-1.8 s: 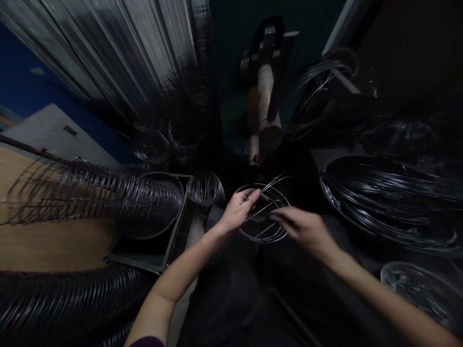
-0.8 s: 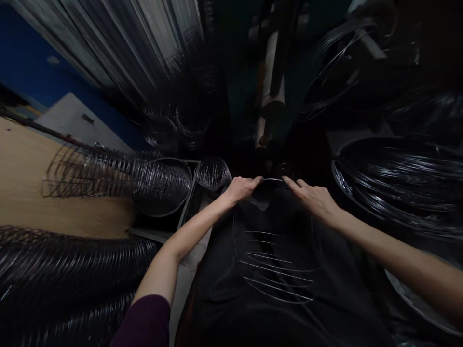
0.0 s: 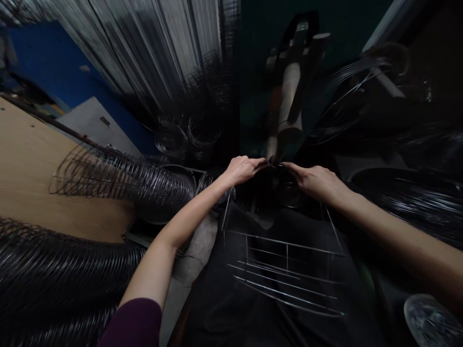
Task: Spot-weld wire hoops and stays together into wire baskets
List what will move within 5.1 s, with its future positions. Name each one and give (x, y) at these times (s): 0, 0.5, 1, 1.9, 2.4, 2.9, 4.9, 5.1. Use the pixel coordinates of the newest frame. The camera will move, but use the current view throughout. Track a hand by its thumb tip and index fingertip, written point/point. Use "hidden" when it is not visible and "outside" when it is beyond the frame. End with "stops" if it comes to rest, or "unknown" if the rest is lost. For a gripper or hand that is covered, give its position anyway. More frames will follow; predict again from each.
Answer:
wire basket with hoop handles: (285, 256) (288, 256) (286, 254) (275, 248) (288, 255) (283, 257) (254, 191) (255, 188)
short wire stay: hidden hidden hidden hidden hidden hidden (419, 294) (323, 214)
left hand: (267, 166)/(265, 163) (263, 167)/(264, 163) (259, 166)/(262, 162) (262, 166)/(256, 163) (263, 167)/(258, 166) (217, 195)/(225, 200) (229, 186)/(234, 189) (229, 185)/(235, 188)
right hand: (291, 173)/(284, 164) (288, 170)/(284, 166) (287, 171)/(284, 167) (287, 167)/(286, 172) (296, 170)/(296, 179) (317, 194)/(313, 197) (396, 279)/(403, 291) (330, 219)/(330, 222)

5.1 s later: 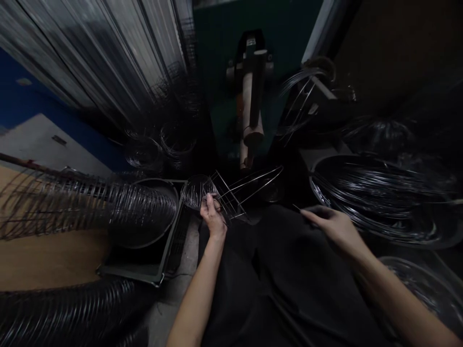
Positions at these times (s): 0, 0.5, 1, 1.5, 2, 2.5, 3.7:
wire basket with hoop handles: (234, 193) (223, 189) (223, 189) (224, 190) (222, 190) (218, 188) (248, 211)
short wire stay: (297, 207) (254, 176) (253, 173) (253, 172) (251, 168) (247, 165) hidden
left hand: (208, 194)/(215, 196) (200, 192)/(208, 194) (202, 189)/(209, 192) (202, 188)/(209, 190) (201, 185)/(207, 188) (197, 180)/(204, 183) (219, 204)/(221, 208)
right hand: (303, 211)/(304, 213) (256, 177)/(259, 179) (251, 175)/(257, 178) (251, 173)/(259, 177) (253, 171)/(257, 174) (266, 183)/(269, 185) (276, 246)/(265, 243)

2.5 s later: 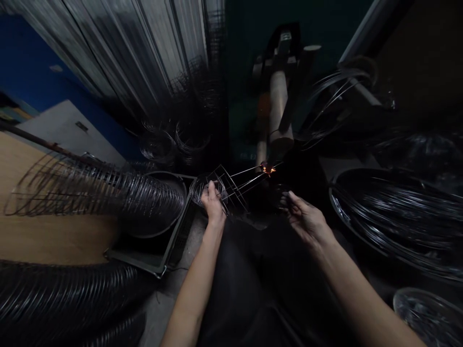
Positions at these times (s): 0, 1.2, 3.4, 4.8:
wire basket with hoop handles: (232, 189) (260, 217) (249, 206) (237, 195)
left hand: (211, 179)/(217, 183) (231, 206)/(231, 210) (221, 200)/(219, 217) (214, 183)/(213, 203)
right hand: (285, 190)/(288, 193) (288, 257)/(275, 252) unknown

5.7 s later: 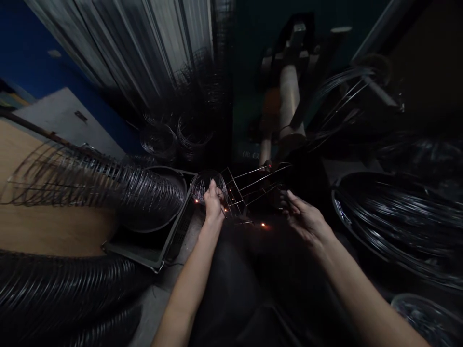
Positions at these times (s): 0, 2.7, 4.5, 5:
left hand: (213, 177)/(213, 196) (156, 209)/(155, 204) (254, 222)/(242, 231) (296, 221)/(280, 219)
right hand: (281, 189)/(285, 192) (316, 291)/(316, 263) unknown

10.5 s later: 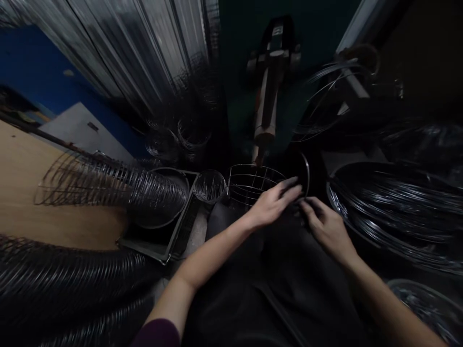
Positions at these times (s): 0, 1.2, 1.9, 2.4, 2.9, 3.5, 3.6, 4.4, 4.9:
round wire basket: (256, 185) (253, 184) (254, 184) (260, 215) (266, 253) (274, 255) (270, 256) (260, 249) (263, 214)
wire hoop: hidden (260, 168) (267, 175) (273, 180) (267, 199) (264, 192) (265, 195) (266, 202) (269, 177)
wire hoop: (305, 176) (265, 168) (262, 168) (279, 184) (268, 205) (273, 192) (273, 194) (264, 206) (270, 180)
left hand: (296, 187)/(303, 183) (243, 185)/(239, 167) (242, 185)/(238, 166) (242, 220)/(249, 204) (239, 215)/(247, 202) (272, 200)/(284, 198) (277, 198)/(288, 197) (249, 263)/(254, 239) (251, 214)/(251, 197)
right hand: (299, 204)/(296, 204) (256, 146)/(264, 150) (255, 148)/(265, 152) (278, 154)/(286, 165) (295, 208)/(287, 200) (270, 182)/(265, 181) (279, 188)/(274, 185) (254, 225)/(258, 221) (258, 179)/(265, 180)

